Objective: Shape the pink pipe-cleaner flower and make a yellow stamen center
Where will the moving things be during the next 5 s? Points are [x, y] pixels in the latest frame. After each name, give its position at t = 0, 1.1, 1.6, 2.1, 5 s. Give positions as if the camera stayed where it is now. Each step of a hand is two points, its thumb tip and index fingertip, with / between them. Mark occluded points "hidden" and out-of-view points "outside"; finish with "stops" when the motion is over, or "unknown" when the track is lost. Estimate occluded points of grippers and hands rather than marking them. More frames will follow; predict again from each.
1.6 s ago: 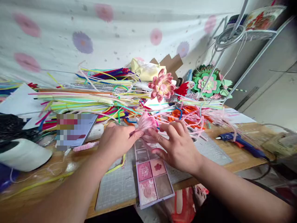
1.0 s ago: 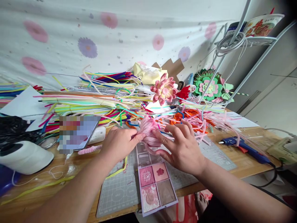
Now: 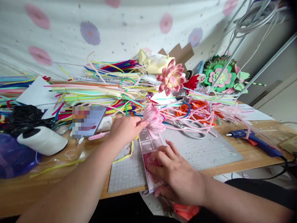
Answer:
pink pipe-cleaner flower: [153, 120] [158, 123] [157, 116] [153, 110] [109, 93]
pink makeup palette: [152, 159] [159, 160] stops
left hand: [148, 121]/[139, 127] [151, 125]/[140, 134] [150, 125]/[142, 128] [150, 121]/[148, 122] [121, 100]/[123, 103]
right hand: [153, 198]/[147, 169] [164, 145]/[163, 121] [163, 127]/[166, 128] [165, 128]/[164, 128] [162, 144]/[161, 143]

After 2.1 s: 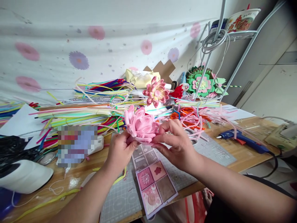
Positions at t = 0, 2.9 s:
pink pipe-cleaner flower: [141, 126] [94, 118]
left hand: [140, 137]/[138, 138] [107, 122]/[111, 124]
right hand: [152, 143]/[151, 144] [152, 160]/[152, 159]

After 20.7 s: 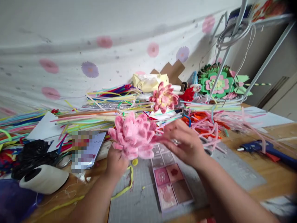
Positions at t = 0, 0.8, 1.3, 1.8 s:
pink pipe-cleaner flower: [133, 136] [133, 128] [135, 133] [137, 140]
pink makeup palette: [169, 178] [163, 175] [170, 180] [170, 180]
right hand: [159, 139]/[158, 137] [168, 218]/[160, 185] [176, 151]/[165, 149] [169, 152]/[164, 154]

